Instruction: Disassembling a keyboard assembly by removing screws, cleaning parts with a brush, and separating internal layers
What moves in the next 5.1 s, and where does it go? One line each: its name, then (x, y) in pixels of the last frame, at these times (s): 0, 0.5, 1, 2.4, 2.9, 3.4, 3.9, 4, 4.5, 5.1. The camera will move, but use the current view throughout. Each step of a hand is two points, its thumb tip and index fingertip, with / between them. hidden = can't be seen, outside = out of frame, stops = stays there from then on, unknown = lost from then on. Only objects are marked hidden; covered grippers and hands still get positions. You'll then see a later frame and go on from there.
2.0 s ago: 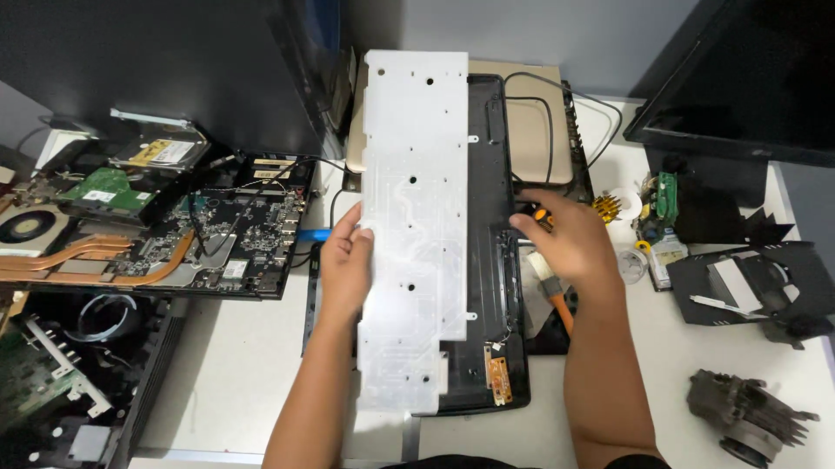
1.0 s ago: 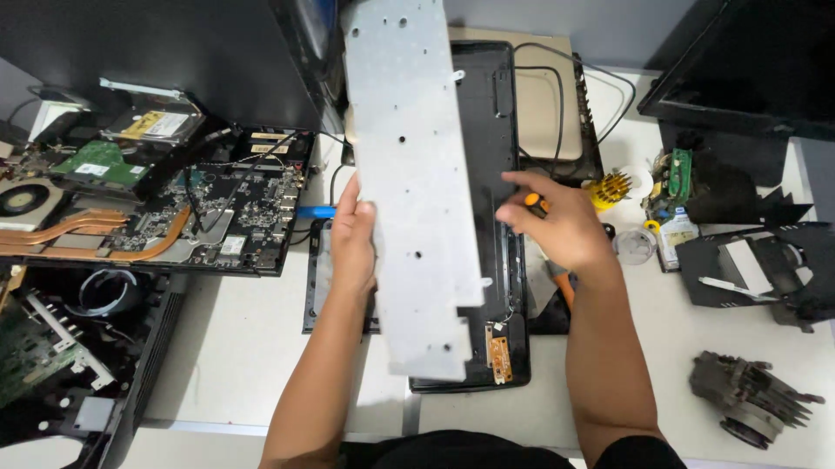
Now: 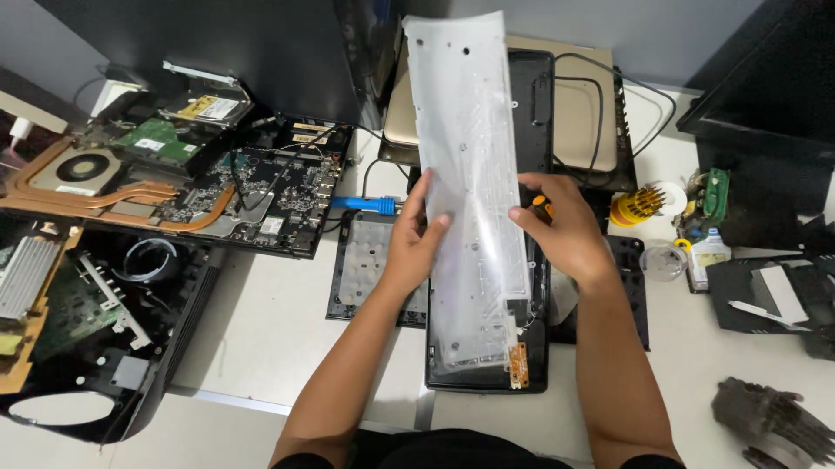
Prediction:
light gray metal keyboard backplate: (463, 208) (457, 232) (462, 218) (469, 201) stops
transparent keyboard circuit membrane: (470, 195) (491, 172) (516, 153) (384, 173) (428, 175) (436, 187) (431, 195) (439, 197) (494, 201) (491, 208)
orange and black screwdriver: (543, 205) (584, 196) (626, 196) (591, 274) (650, 274) (642, 275) (631, 273) (635, 272) (671, 272) (707, 284)
left hand: (443, 217)/(423, 170) (453, 223)/(442, 183) (455, 231)/(441, 177) (347, 196)/(347, 165) (389, 204)/(383, 178) (385, 202)/(380, 182) (381, 207)/(374, 196) (391, 210)/(380, 192) (360, 211)/(357, 188) (354, 202)/(335, 177)
right hand: (511, 208)/(521, 177) (551, 200)/(557, 168) (582, 189)/(598, 161) (547, 290)/(558, 264) (617, 260)/(623, 256) (609, 263)/(615, 266) (605, 261)/(607, 243) (606, 263)/(609, 235) (642, 260)/(647, 241) (668, 266)/(672, 268)

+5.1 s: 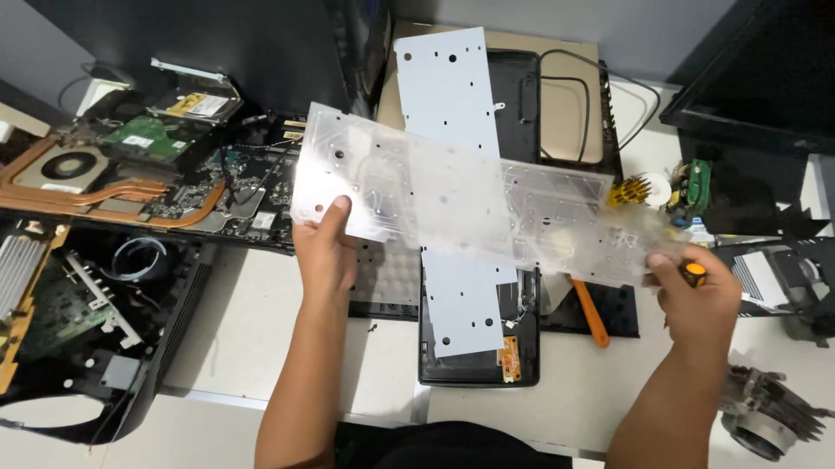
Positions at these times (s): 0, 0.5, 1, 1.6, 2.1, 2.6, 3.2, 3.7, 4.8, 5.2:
light gray metal keyboard backplate: (457, 190) (457, 190) (457, 190) (457, 190) (457, 190) (457, 190) (467, 198) (464, 199) (433, 196) (390, 207)
transparent keyboard circuit membrane: (480, 205) (524, 205) (526, 213) (502, 216) (260, 137) (176, 142) (181, 131) stops
orange and black screwdriver: (691, 274) (729, 286) (719, 286) (709, 282) (679, 277) (643, 270) (559, 283) (554, 283) (567, 268) (561, 275)
left hand: (344, 199)/(324, 174) (352, 217)/(343, 190) (351, 219)/(357, 220) (326, 216)/(329, 217) (47, 180)/(38, 183) outside (444, 214)/(414, 167) (438, 194)/(432, 168) (428, 197)/(463, 193) (398, 178)/(422, 172)
right hand: (654, 257)/(658, 259) (699, 259)/(704, 265) (692, 256)/(701, 259) (685, 256)/(698, 249) (651, 255)/(656, 243) (613, 256)/(618, 246) (536, 276)/(542, 254) (532, 280)/(536, 256) (555, 270)/(555, 253) (563, 265)/(570, 249)

